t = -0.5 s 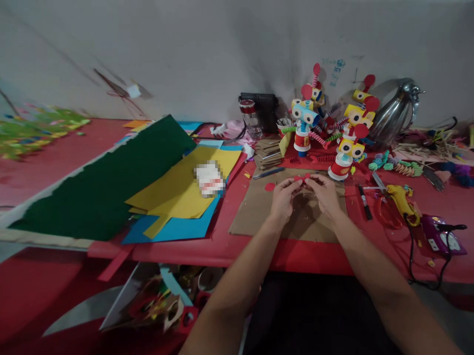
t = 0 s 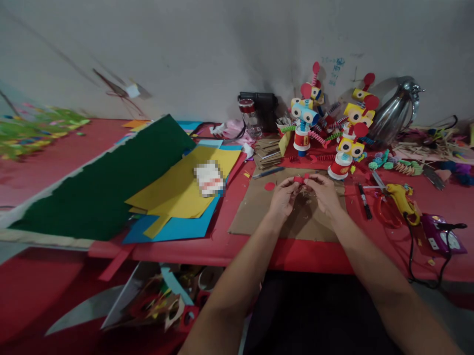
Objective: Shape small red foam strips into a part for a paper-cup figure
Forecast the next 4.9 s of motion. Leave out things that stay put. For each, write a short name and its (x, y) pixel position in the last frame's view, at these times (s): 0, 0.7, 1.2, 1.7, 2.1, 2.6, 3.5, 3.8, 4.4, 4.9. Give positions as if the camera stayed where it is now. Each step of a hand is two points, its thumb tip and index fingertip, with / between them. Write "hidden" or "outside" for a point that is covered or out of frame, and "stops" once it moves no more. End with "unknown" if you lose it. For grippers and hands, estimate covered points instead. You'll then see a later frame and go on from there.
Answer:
left hand: (302, 182)/(297, 180) (304, 182)/(298, 179) (302, 179)/(298, 175) (303, 178)/(300, 176) (302, 179)/(298, 177) (303, 180)/(300, 177) (305, 185)/(303, 174) (251, 176)/(251, 167) (201, 180)/(199, 169) (199, 178)/(199, 171)

